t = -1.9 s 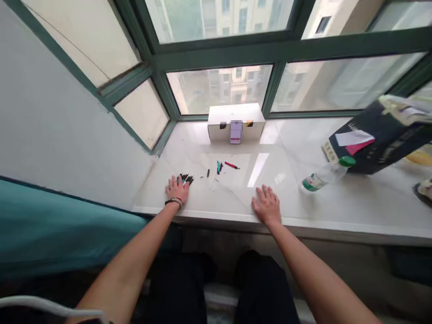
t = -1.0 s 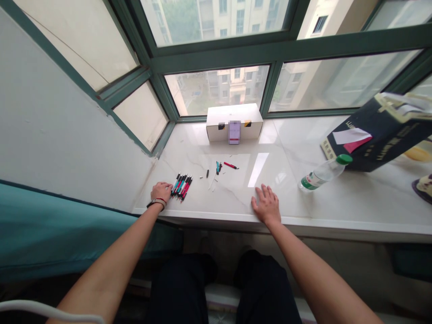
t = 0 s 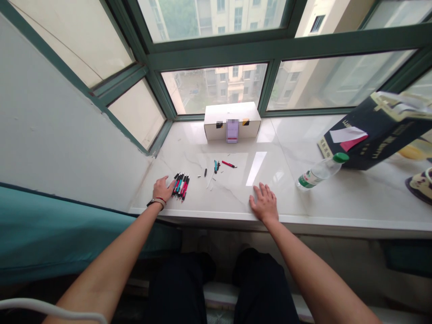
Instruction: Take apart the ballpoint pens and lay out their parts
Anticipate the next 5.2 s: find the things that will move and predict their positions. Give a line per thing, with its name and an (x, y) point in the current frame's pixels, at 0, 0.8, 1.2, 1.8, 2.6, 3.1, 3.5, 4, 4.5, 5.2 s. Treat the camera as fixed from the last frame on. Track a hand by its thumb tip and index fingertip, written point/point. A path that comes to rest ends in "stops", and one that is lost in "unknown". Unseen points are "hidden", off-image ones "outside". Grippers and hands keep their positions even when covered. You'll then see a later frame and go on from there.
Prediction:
teal pen barrel: (215, 167) (215, 167) (215, 167) (215, 167) (215, 167) (215, 167) (215, 167) (216, 166) (211, 164) (190, 182)
left hand: (174, 181)/(168, 178) (188, 186)/(179, 179) (188, 185)/(178, 179) (187, 186)/(180, 179) (189, 188)/(188, 182) (208, 174)/(207, 175) (219, 168)/(214, 169) (219, 170)/(213, 171) (213, 166)/(212, 170) (195, 184)/(189, 177)

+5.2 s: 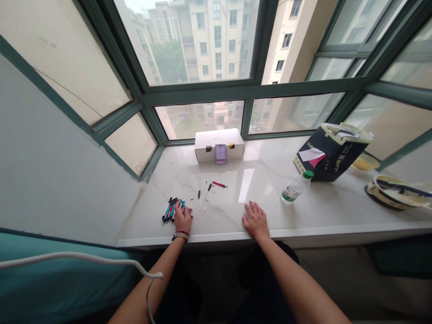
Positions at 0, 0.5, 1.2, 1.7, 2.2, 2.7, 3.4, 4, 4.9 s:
teal pen barrel: (183, 205) (187, 203) (191, 213) (193, 214) (194, 214) stops
left hand: (188, 208)/(182, 201) (193, 210)/(195, 208) (200, 225)/(197, 209) (198, 226)/(199, 213) (198, 227)/(201, 215) stops
right hand: (246, 215)/(246, 205) (246, 214)/(246, 205) (246, 215)/(246, 205) (235, 212)/(233, 208) (205, 210)/(204, 211) (192, 204)/(195, 204) (193, 207)/(196, 207) (214, 195)/(214, 193) (217, 193)/(214, 193)

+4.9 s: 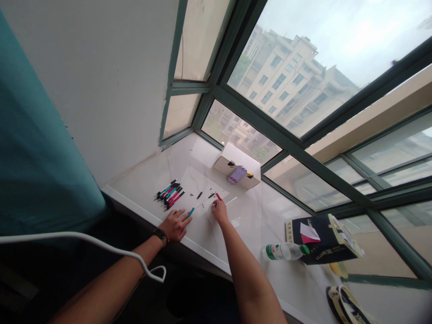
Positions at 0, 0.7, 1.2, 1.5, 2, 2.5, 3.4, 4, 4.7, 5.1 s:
right hand: (215, 206)/(213, 204) (209, 204)/(210, 204) (209, 203)/(208, 203) (201, 200)/(200, 200) (194, 204)/(194, 204) unknown

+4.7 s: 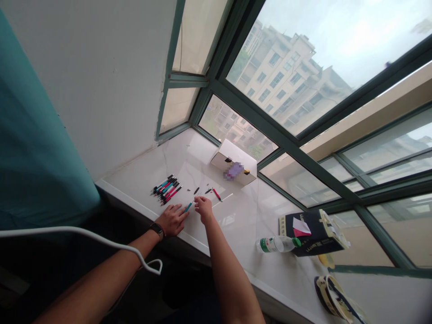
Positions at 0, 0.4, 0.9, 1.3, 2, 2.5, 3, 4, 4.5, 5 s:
thin pen ink refill: hidden hidden (201, 203) (198, 202) (194, 200) (193, 201) (193, 203) (191, 203) hidden hidden

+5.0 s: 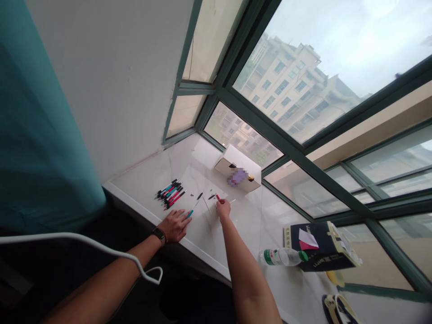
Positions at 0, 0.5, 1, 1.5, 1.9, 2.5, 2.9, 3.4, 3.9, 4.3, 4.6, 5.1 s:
black pen grip section: (211, 197) (211, 197) (211, 197) (211, 196) (204, 197) (200, 202) (193, 208) (192, 208) (193, 209) (194, 213) (199, 212) (204, 216)

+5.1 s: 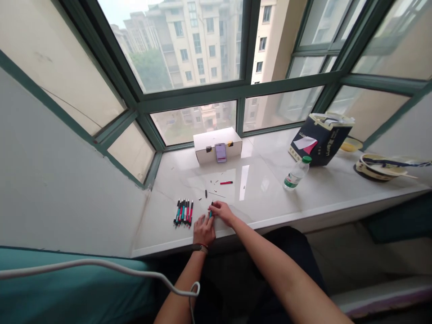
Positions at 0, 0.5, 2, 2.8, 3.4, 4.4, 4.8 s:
left hand: (211, 226)/(214, 216) (210, 223)/(212, 217) (210, 221)/(210, 223) stops
right hand: (210, 207)/(212, 208) (213, 205)/(218, 206) (214, 205)/(217, 205) (217, 202)/(214, 204) (216, 204)/(215, 205) (217, 204)/(217, 206) (219, 202)/(215, 203)

